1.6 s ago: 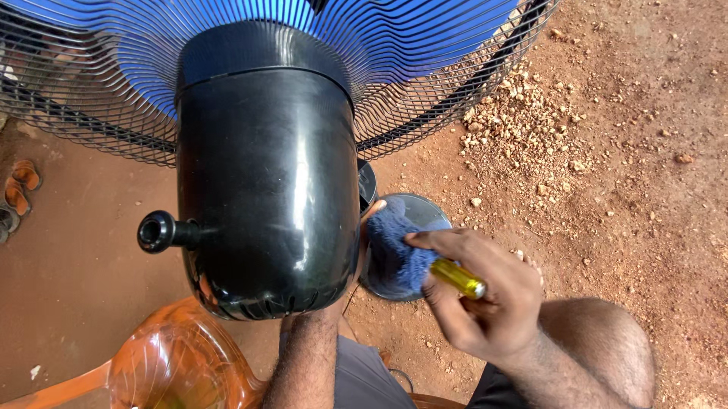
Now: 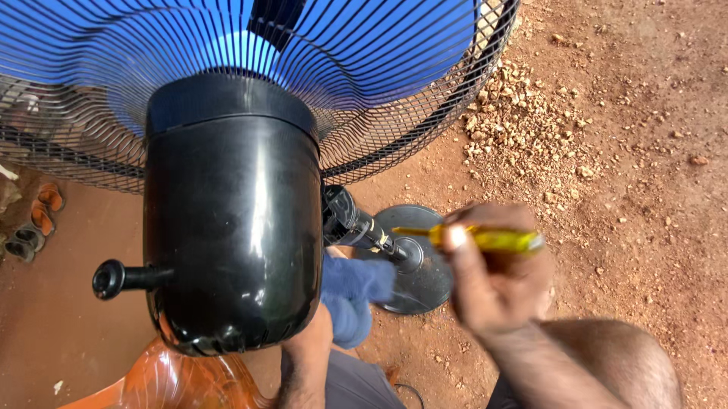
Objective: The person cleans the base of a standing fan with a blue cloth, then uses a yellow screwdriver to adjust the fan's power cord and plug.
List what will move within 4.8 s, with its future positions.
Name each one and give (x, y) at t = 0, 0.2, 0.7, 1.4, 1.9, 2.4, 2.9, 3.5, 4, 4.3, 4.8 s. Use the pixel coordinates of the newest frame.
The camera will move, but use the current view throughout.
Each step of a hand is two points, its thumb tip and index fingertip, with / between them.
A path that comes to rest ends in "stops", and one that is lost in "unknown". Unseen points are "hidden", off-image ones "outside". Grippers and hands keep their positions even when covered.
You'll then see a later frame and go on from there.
yellow screwdriver: (472, 237) (408, 259) (385, 247) (378, 251) (363, 280) (404, 275) (383, 274) (382, 291) (390, 282) (390, 280) (375, 264)
right hand: (453, 236)/(463, 224) (401, 259)/(404, 247) (366, 254)/(380, 230) (364, 270)/(377, 238) (364, 276)/(353, 253) (381, 282)/(399, 265) (358, 284)/(372, 257) (353, 293)/(367, 270) (359, 287)/(377, 263) (364, 289)/(377, 261) (355, 272)/(364, 245)

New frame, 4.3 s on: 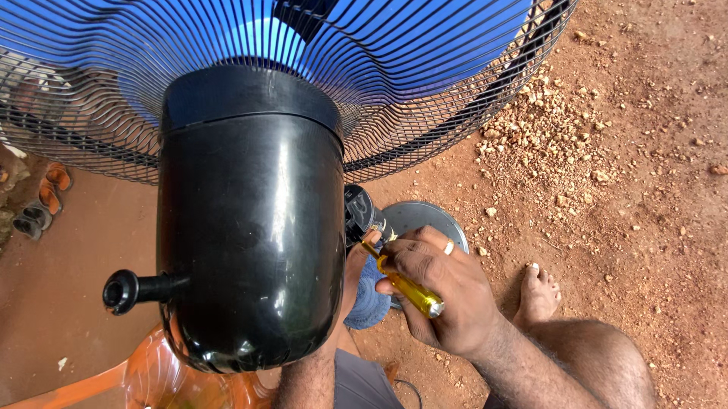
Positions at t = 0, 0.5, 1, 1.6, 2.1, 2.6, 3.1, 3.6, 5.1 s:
yellow screwdriver: (404, 283) (389, 265) (374, 290) (407, 308) (398, 273) (388, 280) (393, 272) (394, 274) (414, 262)
right hand: (376, 290)/(392, 262) (367, 272)/(379, 245) (369, 290)/(368, 268) (373, 305)/(393, 284) (374, 284)/(385, 258) (370, 282)/(377, 257) (372, 273)/(377, 250) (369, 276)/(383, 252) (390, 266)/(404, 243)

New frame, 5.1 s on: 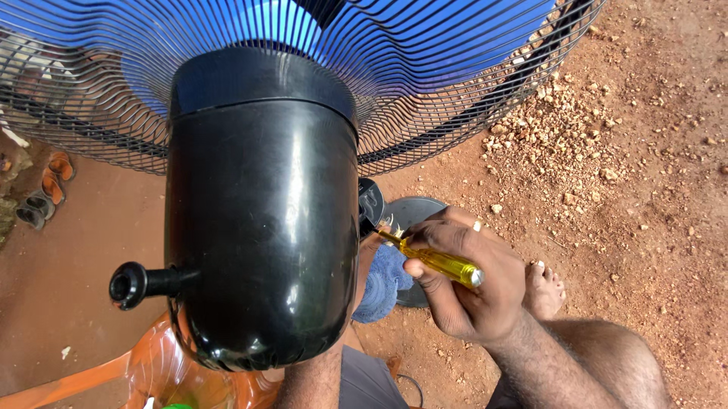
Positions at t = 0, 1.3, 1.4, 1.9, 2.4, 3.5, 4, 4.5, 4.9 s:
yellow screwdriver: (430, 258) (420, 256) (414, 262) (459, 220) (443, 229) (443, 227) (425, 280) (382, 278) (393, 283)
blue cloth: hidden hidden hidden hidden (400, 303) (416, 299) (371, 290) (351, 267) (362, 268)
right hand: (405, 262)/(420, 238) (396, 247)/(412, 234) (393, 248)/(408, 236) (450, 216)/(450, 215) (444, 224)/(439, 220) (435, 232)/(434, 229) (406, 283)/(423, 265) (387, 276)/(379, 247) (387, 283)/(384, 256)

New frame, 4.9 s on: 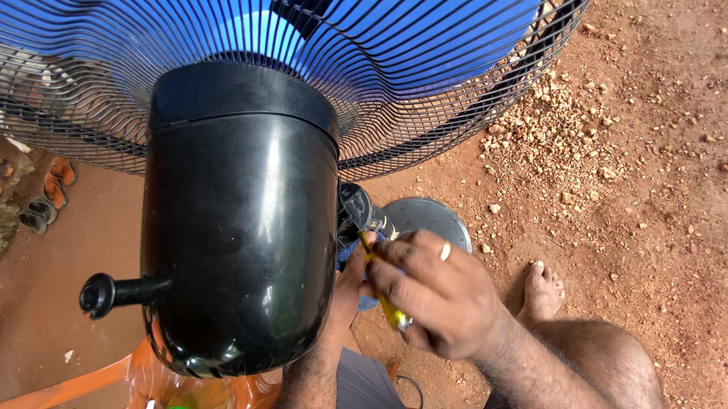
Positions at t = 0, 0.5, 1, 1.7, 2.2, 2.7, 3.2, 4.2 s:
yellow screwdriver: (384, 290) (379, 292) (391, 288) (377, 295) (386, 287) (398, 272) (386, 252) (416, 258)
blue cloth: (358, 273) (353, 260) (361, 277) (353, 274) (358, 282) (361, 279) (368, 284) (376, 275)
left hand: (369, 238)/(334, 213) (373, 238)/(357, 231) (373, 238)/(343, 222) (359, 246)/(323, 214) (359, 243)/(325, 212) (358, 245)/(327, 215) (358, 243)/(327, 215) (361, 239)/(334, 213)
right hand: (379, 290)/(375, 263) (376, 292)/(374, 267) (371, 289)/(377, 268) (375, 310)/(371, 270) (367, 286)/(375, 262) (381, 270)/(387, 254) (367, 265)/(376, 235) (390, 264)/(400, 239)

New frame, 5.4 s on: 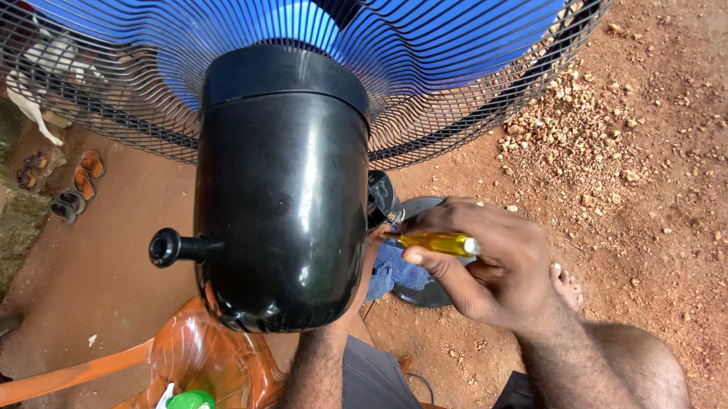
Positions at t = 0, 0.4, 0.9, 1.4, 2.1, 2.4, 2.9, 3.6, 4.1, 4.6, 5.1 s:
yellow screwdriver: (432, 241) (419, 242) (419, 244) (423, 238) (431, 227) (413, 233) (409, 242) (429, 239) (418, 241) (403, 242) (400, 246)
left hand: (383, 234)/(352, 203) (383, 235)/(355, 206) (377, 237)/(352, 209) (371, 238)/(349, 214) (378, 233)/(357, 206) (375, 234)/(355, 208) (373, 233)/(354, 207) (369, 234)/(354, 210) stops
right hand: (412, 255)/(418, 238) (396, 258)/(403, 228) (395, 256)/(406, 237) (400, 251)/(410, 218) (408, 237)/(414, 217) (397, 241)/(403, 219) (398, 250)/(403, 227) (406, 249)/(414, 221) (397, 249)/(406, 226) (391, 248)/(402, 226) (399, 250)/(398, 227)

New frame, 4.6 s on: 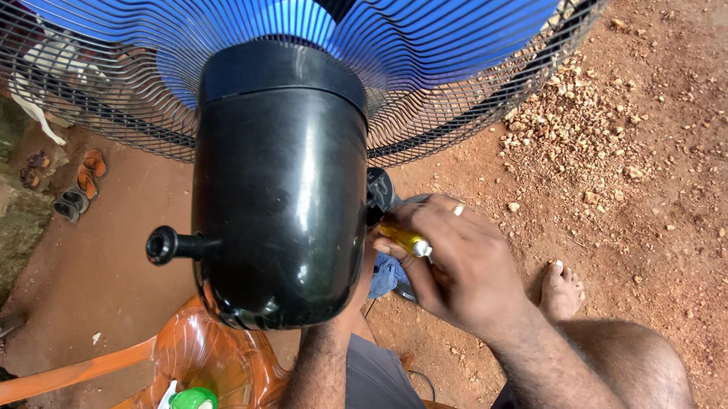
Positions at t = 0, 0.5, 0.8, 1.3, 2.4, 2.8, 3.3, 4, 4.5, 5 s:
yellow screwdriver: (402, 239) (399, 243) (414, 245) (413, 243) (482, 196) (434, 228) (426, 227) (467, 216) (417, 268) (460, 253)
blue cloth: (387, 276) (386, 276) (392, 276) (391, 273) (399, 266) (396, 283) (407, 285) (383, 276) (379, 283) (450, 196)
black standing fan with blue blades: (280, 161) (279, 159) (289, 165) (291, 164) (286, 163) (269, 154) stops
left hand: (366, 233)/(354, 210) (366, 233)/(353, 212) (366, 233)/(353, 212) (368, 231)/(352, 209) (378, 235)/(356, 206) (345, 255)/(372, 240) (387, 264)/(382, 247) (339, 273)/(330, 250) (340, 277)/(343, 263) (373, 225)/(344, 198)
right hand: (390, 245)/(401, 223) (398, 247)/(397, 224) (396, 249)/(400, 223) (401, 248)/(404, 225) (480, 200)/(470, 198) (439, 222)/(429, 228) (422, 226)/(420, 237) (449, 208)/(437, 204) (398, 277)/(413, 264) (432, 241)/(446, 243)

